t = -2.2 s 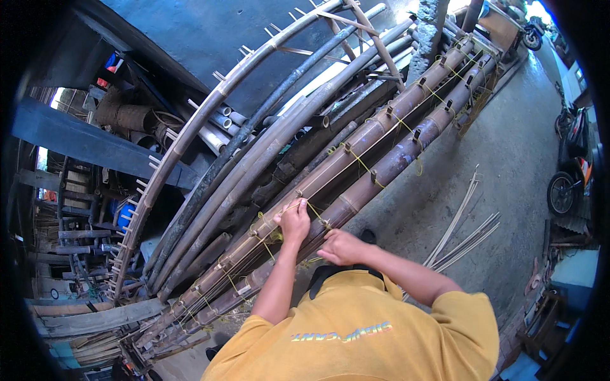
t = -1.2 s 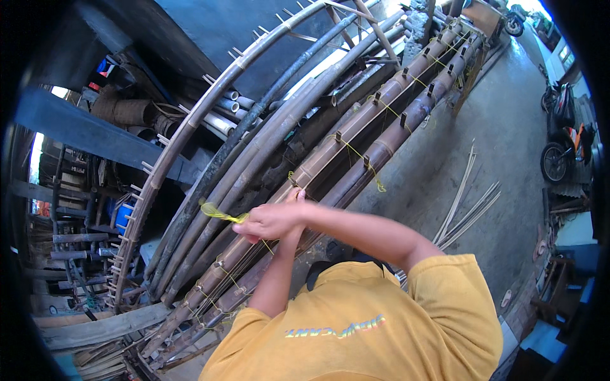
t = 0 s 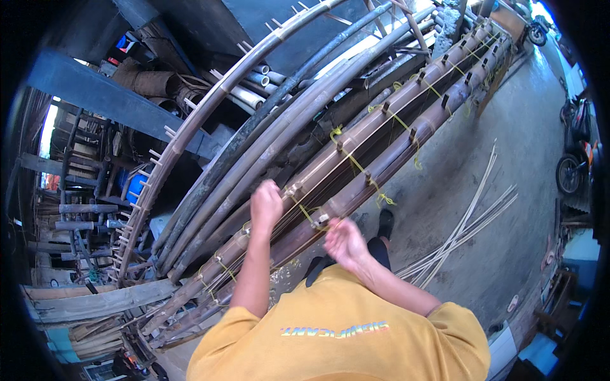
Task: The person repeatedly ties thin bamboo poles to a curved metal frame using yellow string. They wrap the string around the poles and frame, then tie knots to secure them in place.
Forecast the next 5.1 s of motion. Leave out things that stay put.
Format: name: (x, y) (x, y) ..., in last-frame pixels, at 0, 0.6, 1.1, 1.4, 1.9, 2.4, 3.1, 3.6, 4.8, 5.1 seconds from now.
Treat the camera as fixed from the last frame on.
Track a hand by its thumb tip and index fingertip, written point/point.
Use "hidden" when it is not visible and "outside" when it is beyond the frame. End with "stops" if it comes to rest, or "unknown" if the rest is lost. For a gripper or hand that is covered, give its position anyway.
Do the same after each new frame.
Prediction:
yellow string: (304, 210) (348, 166) (348, 166) (348, 166) (348, 166) (348, 166) (348, 166) hidden hidden hidden
yellow string: hidden (252, 202) (315, 229) (303, 210) stops
yellow string: (227, 271) (227, 271) (227, 271) (227, 271) (209, 262) (248, 259) (254, 249) stops
yellow string: hidden (222, 276) (222, 276) (222, 276) (222, 276) (219, 273) (215, 269) (201, 292) (238, 267) (238, 267)
left hand: (280, 184)/(280, 183) (295, 203)/(298, 205) (272, 169)/(270, 170) (245, 197)/(246, 193) (262, 238)/(262, 230) (239, 216)/(247, 216) (240, 269)/(238, 264) (234, 265)/(238, 262) (220, 289)/(218, 284) (214, 287)/(217, 284)
right hand: (337, 220)/(328, 225) (281, 226)/(293, 234) (431, 212)/(422, 226) (331, 263)/(322, 268) (226, 225)/(242, 219) (269, 288)/(281, 291) (220, 280)/(223, 287) (231, 310)/(242, 310) (213, 292)/(211, 293) (186, 276)/(197, 274)

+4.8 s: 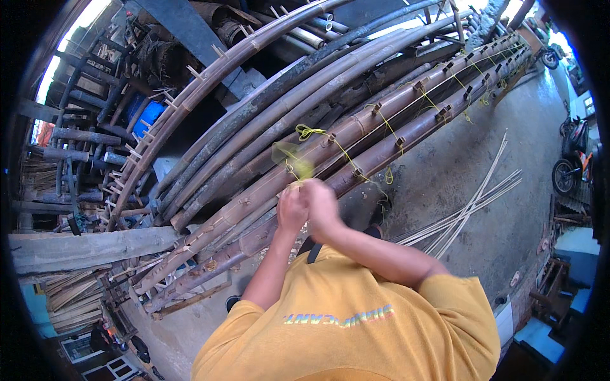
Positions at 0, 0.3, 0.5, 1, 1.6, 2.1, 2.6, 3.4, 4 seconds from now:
thin bamboo strip: hidden hidden hidden hidden (478, 215) (471, 218) (535, 196) (498, 67) (534, 50)
yellow string: (297, 171) (280, 196) (310, 205) (303, 198) hidden hidden hidden hidden hidden
left hand: (304, 191)/(301, 185) (300, 186)/(301, 184) (299, 187)/(301, 188) (288, 141)/(282, 139) (457, 217)/(455, 211) (452, 233)/(451, 229) (461, 207)/(456, 204) (444, 85)/(430, 91) (510, 52)/(504, 48)
right hand: (308, 185)/(301, 190) (269, 162)/(279, 165) (299, 224)/(310, 227) (344, 219)/(346, 230) (442, 216)/(437, 218) (443, 226)/(443, 229) (517, 205)/(514, 205) (472, 83)/(466, 85) (519, 98)/(516, 99)

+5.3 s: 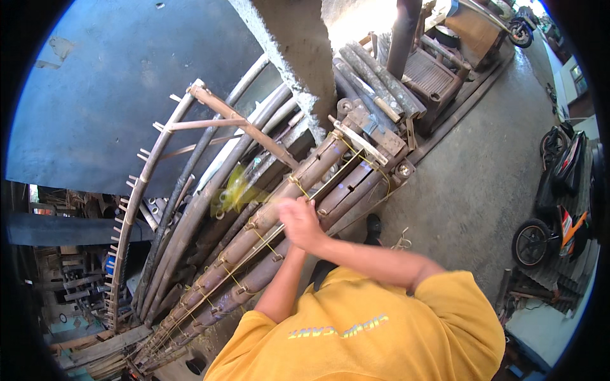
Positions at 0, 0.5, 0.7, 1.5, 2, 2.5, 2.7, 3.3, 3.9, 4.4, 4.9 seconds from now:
thin bamboo strip: (267, 242) (276, 227) (306, 205) stops
yellow string: (253, 195) (321, 210) (314, 201) stops
yellow string: (360, 156) (360, 156) (360, 156) (330, 126) (359, 153) (328, 135) (356, 154) stops
yellow string: (266, 243) (266, 243) (266, 243) (266, 243) (266, 243) (266, 243) (266, 243) (242, 243) (269, 236) stops
yellow string: (232, 276) (232, 276) (232, 276) (232, 276) (232, 276) (232, 276) (232, 276) (232, 276) (234, 271) (237, 267) (207, 268)
left hand: (311, 203)/(307, 197) (309, 198)/(310, 200) (281, 160)/(289, 163) (351, 163)/(351, 163) (329, 118)/(335, 120) (184, 165)/(189, 166) (225, 226)/(227, 225) (266, 239)/(268, 237) (237, 184)/(240, 184) (214, 240)/(215, 235) (237, 264)/(240, 261)
right hand: (289, 203)/(288, 210) (319, 247)/(330, 246) (323, 251)/(334, 252) (319, 145)/(323, 126) (375, 207)/(383, 212) (344, 237)/(344, 228) (298, 267)/(295, 272) (250, 263)/(260, 254) (277, 281)/(281, 277) (262, 273)/(255, 274) (211, 249)/(221, 242)

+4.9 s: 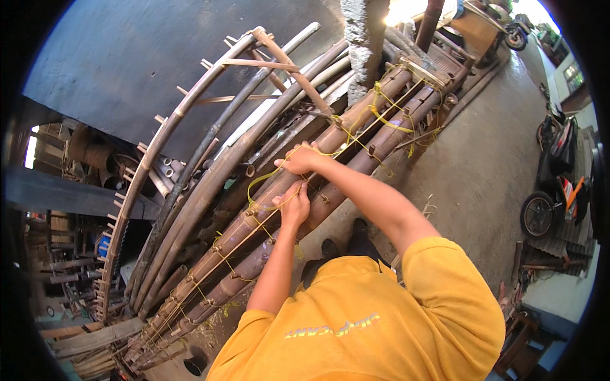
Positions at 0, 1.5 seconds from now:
yellow string: (267, 190) (314, 180)
yellow string: (262, 227) (227, 234)
left hand: (305, 185)/(306, 185) (265, 222)/(265, 215)
right hand: (277, 164)/(285, 162) (229, 203)/(244, 195)

